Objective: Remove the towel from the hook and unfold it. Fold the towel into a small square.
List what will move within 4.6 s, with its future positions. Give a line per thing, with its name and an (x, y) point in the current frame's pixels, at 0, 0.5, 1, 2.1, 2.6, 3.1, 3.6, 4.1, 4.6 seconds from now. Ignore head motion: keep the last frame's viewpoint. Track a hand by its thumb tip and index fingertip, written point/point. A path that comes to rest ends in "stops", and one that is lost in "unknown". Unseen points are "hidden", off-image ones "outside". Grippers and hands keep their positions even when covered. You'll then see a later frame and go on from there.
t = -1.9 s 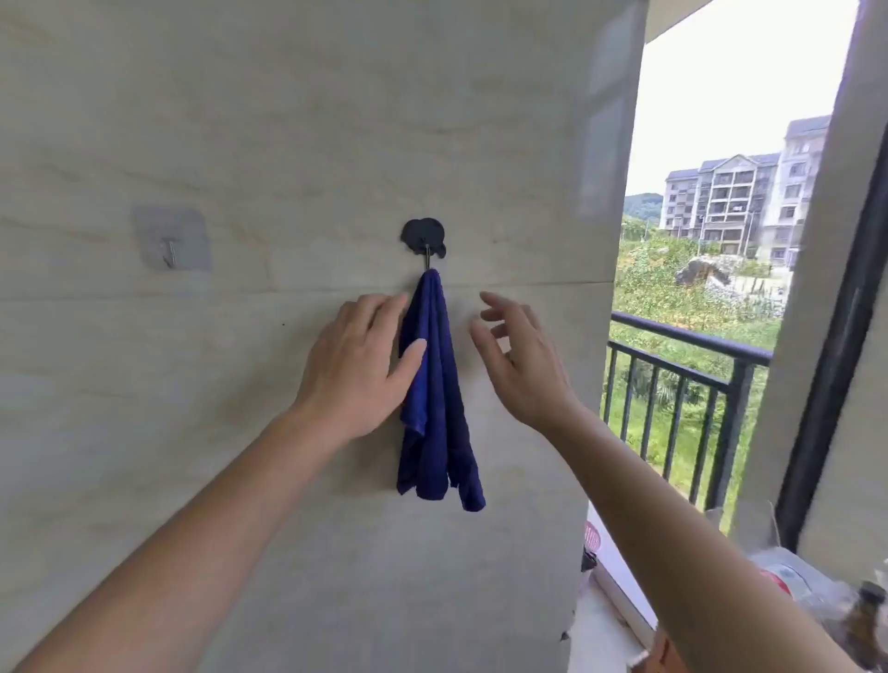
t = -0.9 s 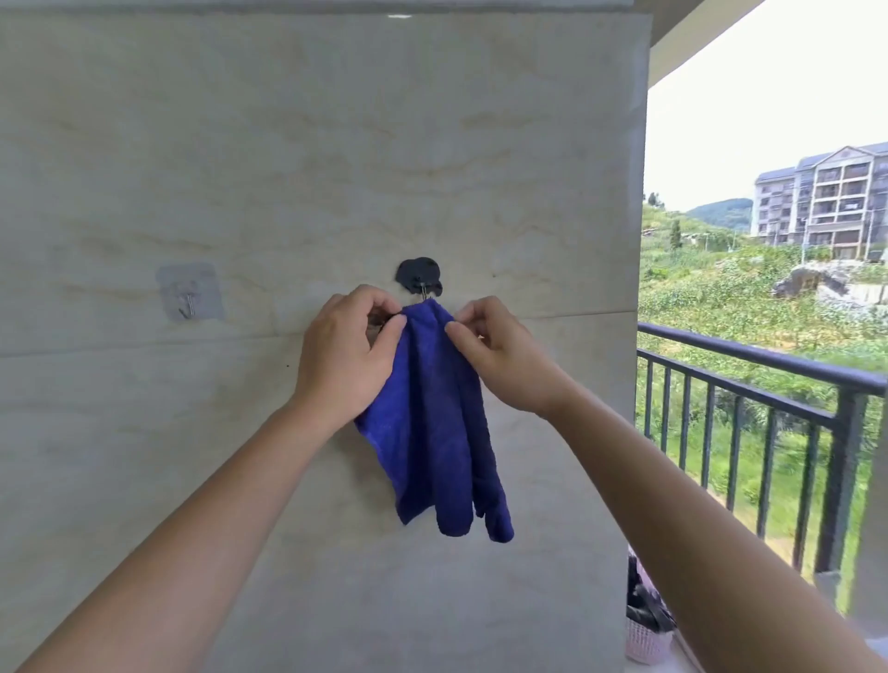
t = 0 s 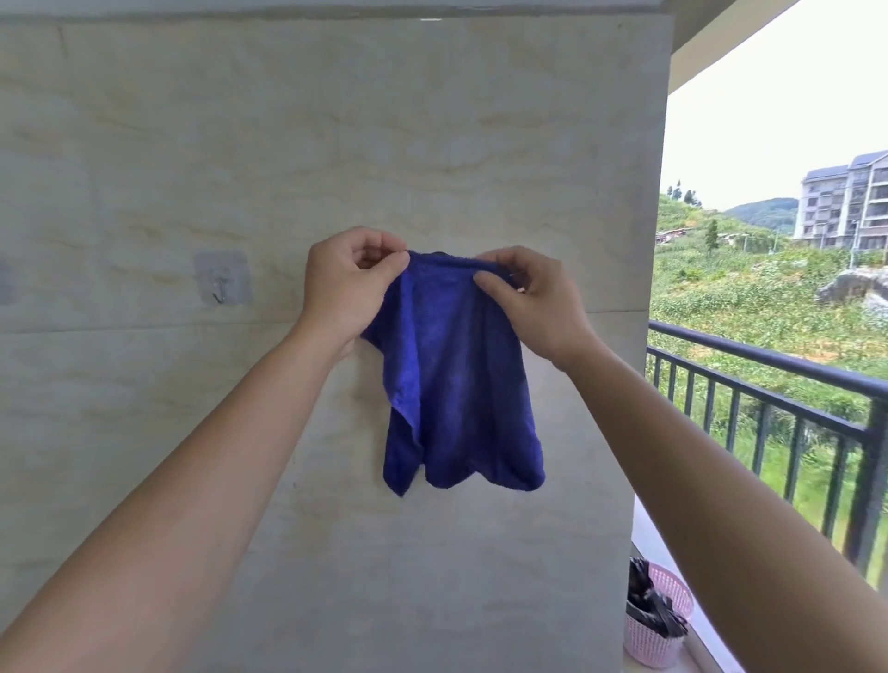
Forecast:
blue towel: (455, 368) (501, 556) outside hidden hidden hidden hidden hidden hidden
left hand: (401, 258)/(404, 249) (439, 452)/(445, 444) (601, 562)/(611, 558) unknown
right hand: (483, 278)/(473, 270) (511, 472)/(524, 482) (686, 627)/(712, 652) unknown

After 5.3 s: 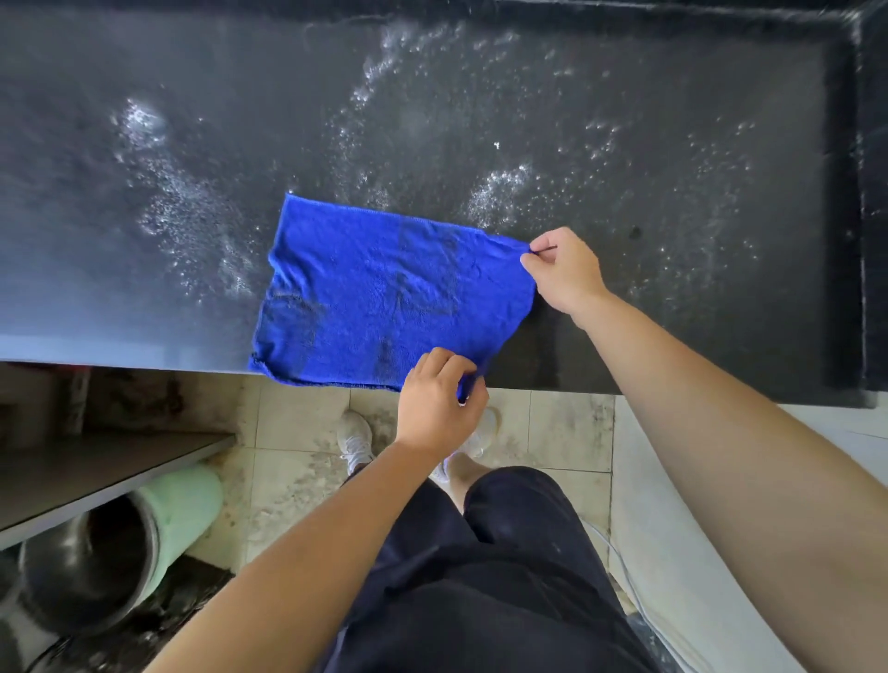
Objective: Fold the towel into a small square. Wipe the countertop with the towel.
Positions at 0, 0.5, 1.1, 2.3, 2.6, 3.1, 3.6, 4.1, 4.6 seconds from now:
blue towel: (391, 294) (317, 304) (323, 295) (309, 269) (329, 263) (328, 290) (315, 280) (488, 301) (495, 308)
left hand: (476, 378)/(471, 380) (263, 356)/(260, 359) (265, 362)/(253, 369) (236, 228)/(230, 230) (294, 297)/(281, 266) (291, 337)/(282, 299) (238, 332)/(251, 306) (261, 320)/(260, 310) (433, 300)/(433, 263)
right hand: (531, 253)/(534, 248) (339, 203)/(339, 169) (360, 374)/(397, 368) (373, 242)/(393, 225) (382, 282)/(419, 275) (376, 300)/(375, 308) (290, 300)/(302, 261) (449, 320)/(480, 285) (460, 334)/(477, 296)

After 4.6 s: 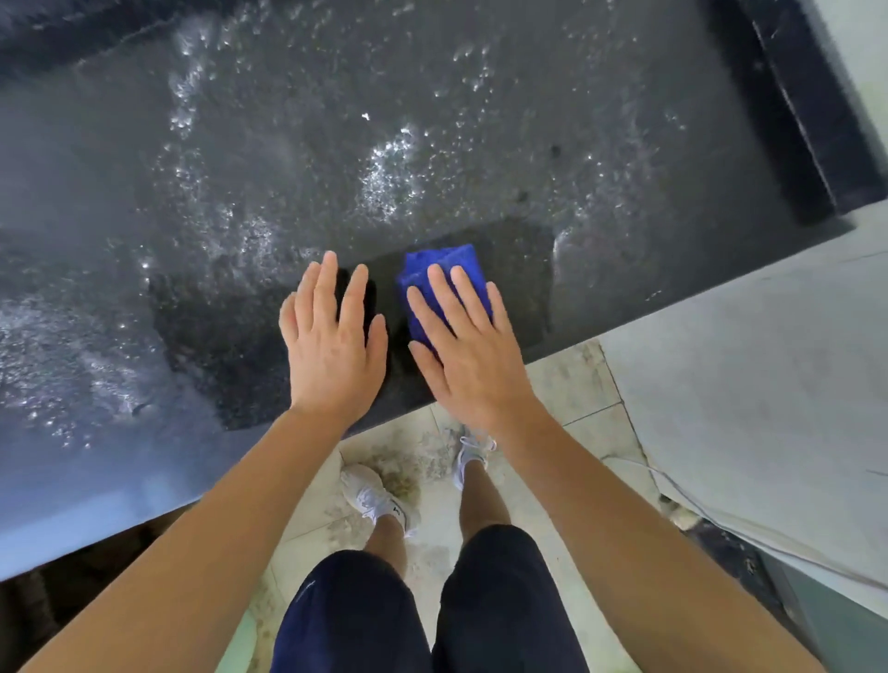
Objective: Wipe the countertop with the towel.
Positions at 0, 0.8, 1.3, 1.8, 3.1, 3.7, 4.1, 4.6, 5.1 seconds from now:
blue towel: (444, 296) (618, 233) (697, 128) (763, 105) (752, 100) (727, 61) (603, 10) outside outside
left hand: (372, 318)/(352, 276) (444, 307)/(421, 267) (556, 240)/(541, 201) (550, 244)/(541, 204) (552, 213)/(538, 185) (522, 96)/(493, 61) (524, 98)/(496, 58) (534, 91)/(490, 70) (515, 28)/outside
right hand: (418, 342)/(418, 292) (597, 267)/(603, 222) (651, 138)/(679, 103) (725, 127)/(747, 84) (715, 107)/(748, 76) (692, 72)/(721, 40) (578, 38)/(583, 0) outside outside

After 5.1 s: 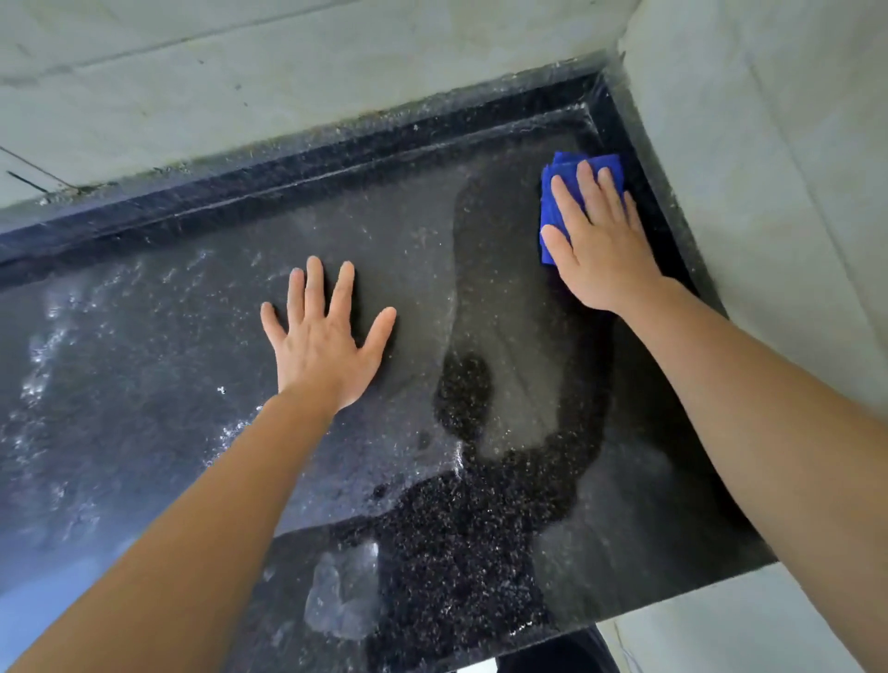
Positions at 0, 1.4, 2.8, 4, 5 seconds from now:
blue towel: (581, 205) (558, 195) (276, 249) (451, 337) (319, 503)
left hand: (387, 310)/(343, 265) (373, 318)/(342, 267) (233, 350)/(202, 307) (222, 438)/(188, 396) (215, 544)/(188, 496)
right hand: (551, 228)/(563, 179) (526, 218)/(544, 170) (281, 288)/(260, 245) (424, 377)/(439, 323) (289, 547)/(305, 485)

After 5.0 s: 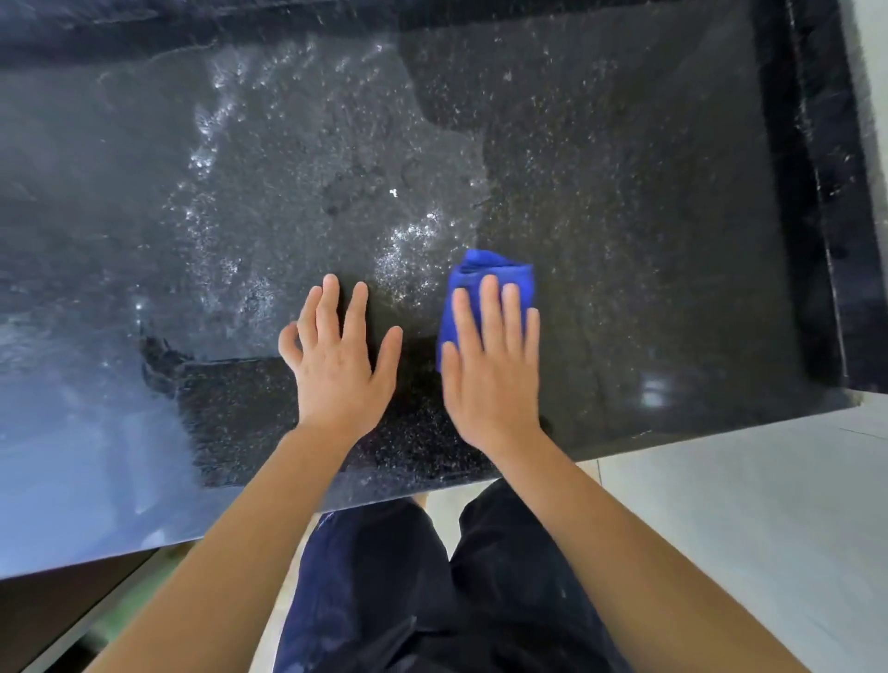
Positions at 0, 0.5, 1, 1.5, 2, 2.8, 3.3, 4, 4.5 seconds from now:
blue towel: (486, 308) (520, 123) (503, 201) (378, 177) (509, 56) (335, 43) (327, 76) (232, 141) (226, 57)
left hand: (390, 330)/(354, 291) (377, 340)/(343, 295) (376, 339)/(342, 293) (377, 339)/(344, 294) (301, 269)/(249, 238) (314, 274)/(247, 240) (313, 272)/(248, 238) (185, 290)/(122, 247) (138, 280)/(87, 242)
right hand: (455, 344)/(470, 293) (491, 156)/(507, 103) (501, 242)/(486, 195) (373, 224)/(354, 172) (476, 86)/(494, 32) (318, 88)/(307, 33) (338, 123)/(308, 80) (219, 191)/(211, 131) (193, 88)/(210, 31)

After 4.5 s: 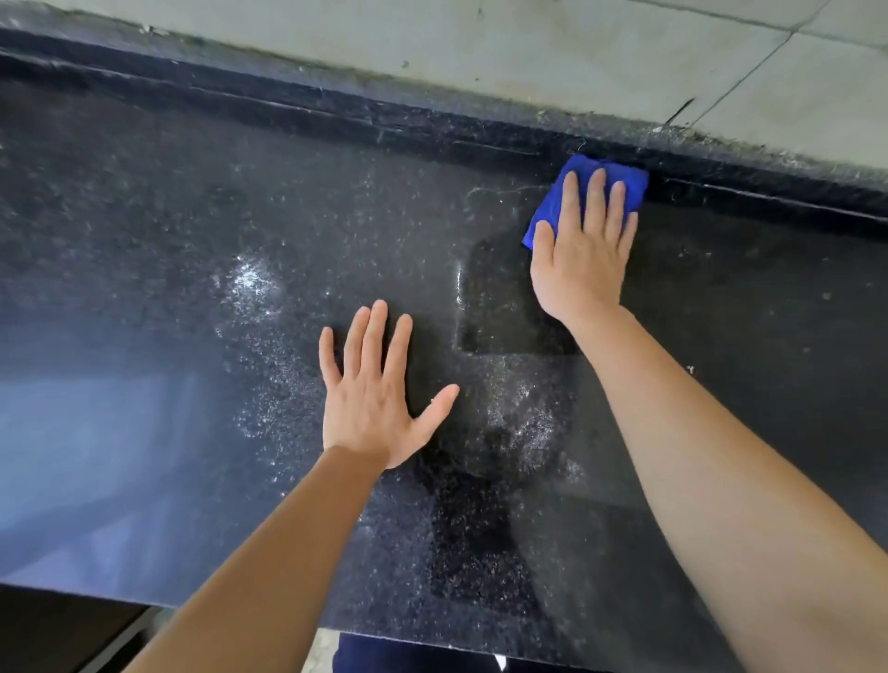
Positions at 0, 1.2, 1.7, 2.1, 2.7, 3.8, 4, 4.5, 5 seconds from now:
blue towel: (587, 208) (529, 474) (820, 354) (667, 465) (661, 486) (792, 617) (682, 608) (589, 521) (439, 510)
left hand: (451, 382)/(400, 320) (452, 437)/(402, 376) (551, 513)/(502, 450) (544, 509)/(501, 450) (543, 508)/(503, 449) (502, 562)/(464, 493) (390, 603)/(345, 544) (347, 585)/(278, 538) (340, 577)/(281, 531)
right hand: (548, 224)/(577, 180) (533, 527)/(515, 470) (772, 376)/(804, 329) (672, 515)/(649, 462) (644, 540)/(638, 479) (743, 648)/(770, 588) (623, 627)/(663, 577) (563, 565)/(572, 504) (419, 567)/(414, 501)

